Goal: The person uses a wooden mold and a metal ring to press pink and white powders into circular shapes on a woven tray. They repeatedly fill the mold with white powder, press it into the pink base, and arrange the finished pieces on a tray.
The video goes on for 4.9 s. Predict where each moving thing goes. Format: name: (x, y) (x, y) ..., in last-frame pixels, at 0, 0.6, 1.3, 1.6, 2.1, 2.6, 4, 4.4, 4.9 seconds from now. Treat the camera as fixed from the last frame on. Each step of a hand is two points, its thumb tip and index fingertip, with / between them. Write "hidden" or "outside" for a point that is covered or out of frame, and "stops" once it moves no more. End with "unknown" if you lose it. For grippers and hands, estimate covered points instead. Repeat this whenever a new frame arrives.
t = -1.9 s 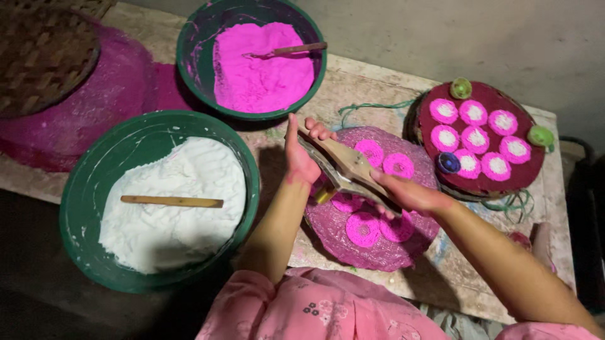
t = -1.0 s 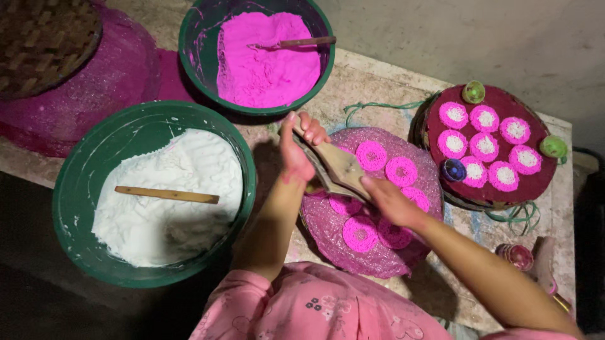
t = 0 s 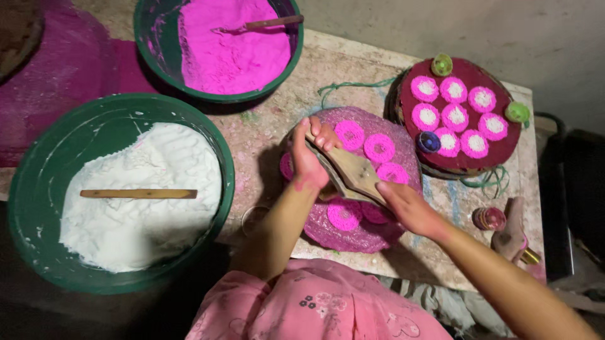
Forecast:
wooden press mold with brass cylinder: (342, 185) (356, 209) (366, 195) (387, 185) (340, 188) (306, 185) (274, 188) (213, 137) (145, 103)
wooden plunger with white piston: (356, 173) (368, 199) (377, 186) (404, 176) (314, 154) (281, 154) (256, 187) (224, 122) (146, 85)
left hand: (305, 120)/(312, 136) (321, 145)/(327, 162) (333, 172)/(337, 181) (336, 216)/(334, 184) (326, 237)/(344, 211) (296, 240)/(301, 210) (246, 112)/(260, 94) (148, 44)/(162, 70) (19, 40)/(54, 63)
right hand: (378, 185)/(376, 202) (389, 211)/(393, 222) (396, 207)/(389, 210) (418, 206)/(396, 228) (347, 212)/(342, 249) (327, 201)/(317, 241) (321, 189)/(307, 236) (254, 138)/(267, 170) (162, 106)/(185, 71)

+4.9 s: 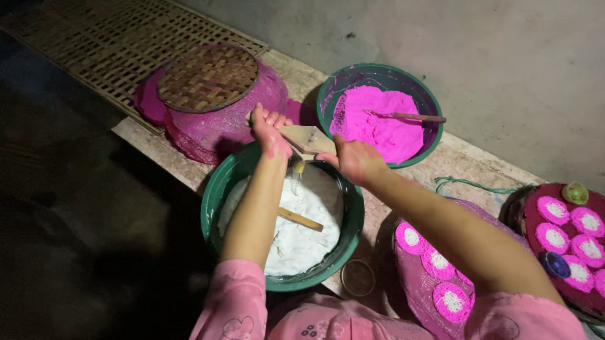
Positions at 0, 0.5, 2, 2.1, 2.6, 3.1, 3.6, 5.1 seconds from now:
wooden press mold with brass cylinder: (302, 151) (321, 174) (478, 241) (487, 252) (485, 250) (469, 244) (483, 255) (379, 255)
wooden plunger with white piston: (309, 139) (325, 164) (506, 231) (517, 238) (513, 235) (497, 232) (514, 245) (357, 255)
left hand: (251, 92)/(262, 109) (287, 165)/(292, 162) (364, 108)/(369, 106) (361, 114)/(366, 110) (302, 210)/(300, 211) (296, 215)/(294, 213) (317, 183)/(316, 182) (365, 288)/(394, 275)
right hand: (315, 157)/(335, 136) (331, 180)/(352, 170) (495, 281)/(472, 272) (500, 295)/(476, 279) (503, 288)/(474, 286) (488, 280)/(466, 274) (498, 298)/(473, 291) (404, 298)/(426, 275)

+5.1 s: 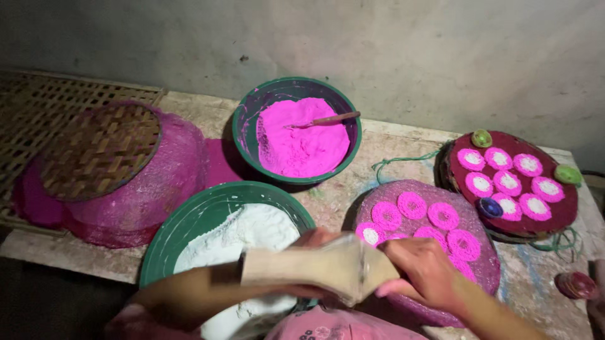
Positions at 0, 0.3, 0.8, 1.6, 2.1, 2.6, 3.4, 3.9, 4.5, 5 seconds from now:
wooden press mold with brass cylinder: (345, 263) (319, 321) (218, 269) (289, 285) (290, 299) (294, 302) (296, 296) (294, 294) (293, 291) (251, 287)
wooden plunger with white piston: (326, 271) (349, 321) (358, 305) (333, 243) (340, 254) (347, 258) (348, 256) (346, 255) (344, 252) (289, 236)
left hand: (345, 300)/(366, 274) (316, 309)/(329, 300) (262, 300)/(273, 282) (300, 318)/(305, 310) (302, 331)/(311, 305) (303, 332)/(311, 303) (302, 330)/(317, 295) (300, 331)/(314, 292) (299, 330)/(308, 284) (268, 312)/(270, 275)
right hand: (380, 297)/(391, 264) (367, 329)/(368, 295) (387, 314)/(396, 287) (369, 265)/(352, 262) (393, 296)/(399, 290) (374, 312)/(391, 312) (388, 305)/(393, 302) (376, 298)/(380, 294) (427, 291)/(422, 288) (376, 254)/(375, 254)

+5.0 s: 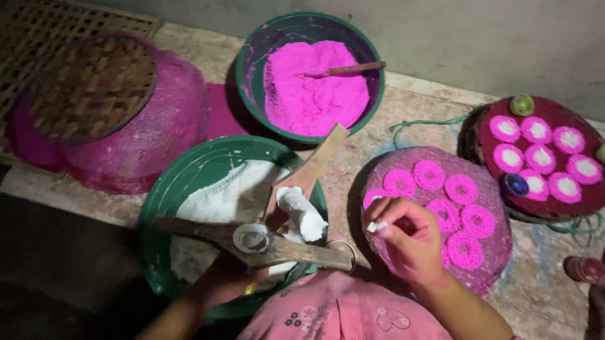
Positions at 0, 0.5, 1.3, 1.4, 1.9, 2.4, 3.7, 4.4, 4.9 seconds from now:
wooden press mold with brass cylinder: (252, 243) (244, 232) (253, 232) (261, 234) (272, 242) (272, 244) (202, 235) (182, 240) (182, 231)
wooden plunger with white piston: (293, 195) (250, 178) (280, 173) (294, 178) (316, 185) (317, 191) (180, 177) (141, 196) (153, 181)
flat wooden spatula: (217, 230) (217, 230) (217, 230) (217, 230) (217, 230) (217, 230) (217, 230) (228, 190) (262, 258)
left hand: (267, 267)/(272, 233) (266, 239)/(258, 222) (280, 245)/(281, 238) (285, 249)/(288, 248) (293, 264)/(296, 270) (291, 269)/(292, 264) (218, 216)/(180, 208) (200, 219)/(174, 215) (197, 213)/(154, 208)
right hand: (384, 227)/(383, 226) (331, 208)/(326, 206) (351, 196)/(344, 182) (354, 196)/(354, 183) (379, 203)/(371, 182) (361, 249)/(351, 258) (271, 204)/(249, 196) (243, 193)/(249, 192) (282, 249)/(272, 246)

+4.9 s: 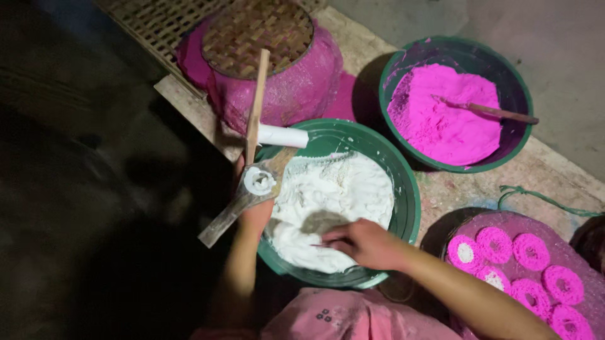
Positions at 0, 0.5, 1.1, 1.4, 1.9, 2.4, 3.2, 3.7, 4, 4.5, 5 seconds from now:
wooden press mold with brass cylinder: (257, 184) (321, 200) (312, 175) (309, 165) (324, 193) (295, 185) (321, 200) (319, 151) (322, 151) (359, 211) (419, 253)
wooden plunger with white piston: (258, 130) (357, 165) (340, 125) (329, 106) (369, 149) (334, 148) (370, 175) (354, 107) (354, 104) (419, 181) (509, 256)
flat wooden spatula: (333, 243) (358, 204) (359, 197) (376, 189) (393, 206) (363, 196) (355, 208) (355, 194) (359, 187) (370, 223) (370, 223)
left hand: (276, 176)/(247, 153) (332, 207)/(336, 170) (328, 175)/(320, 150) (326, 169)/(319, 147) (328, 189)/(324, 140) (319, 200)/(319, 180) (330, 209)/(338, 171) (333, 162)/(338, 137) (332, 156)/(323, 118) (352, 229)/(373, 226) (412, 289)/(423, 288)
right hand: (336, 248)/(326, 240) (376, 218)/(379, 210) (359, 216)/(352, 179) (378, 207)/(372, 187) (392, 211)/(379, 202) (407, 220)/(402, 202) (364, 236)/(370, 239) (360, 218)/(360, 181) (360, 206)/(359, 175) (481, 223)/(484, 201) (534, 303)/(568, 284)

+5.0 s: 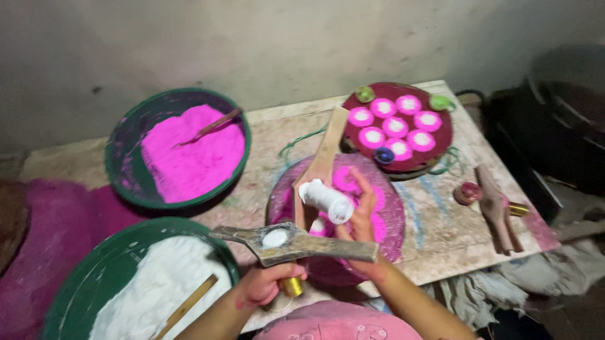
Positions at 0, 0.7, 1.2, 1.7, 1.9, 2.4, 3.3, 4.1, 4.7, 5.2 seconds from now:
wooden press mold with brass cylinder: (279, 244) (314, 217) (324, 229) (329, 218) (315, 210) outside (165, 322) outside outside (206, 263)
wooden plunger with white piston: (317, 187) (345, 164) (354, 178) (354, 167) (340, 164) (111, 278) (146, 272) (102, 234) (85, 249) (85, 249)
wooden plunger with white piston: hidden hidden hidden hidden hidden outside outside outside outside (271, 195)
left hand: (297, 269)/(304, 258) (334, 231)/(332, 203) (337, 228)/(323, 177) (342, 224)/(324, 174) (333, 221)/(320, 181) (177, 331)/(174, 323) (171, 339)/(193, 293) outside outside (218, 260)/(212, 234)
right hand: (328, 214)/(323, 189) (389, 199)/(373, 176) (360, 199)/(360, 179) (364, 196)/(356, 183) (379, 194)/(371, 186) (301, 238)/(283, 234) (156, 253)/(137, 262) (81, 226)/(86, 223) (128, 196)/(115, 164) (271, 213)/(271, 147)

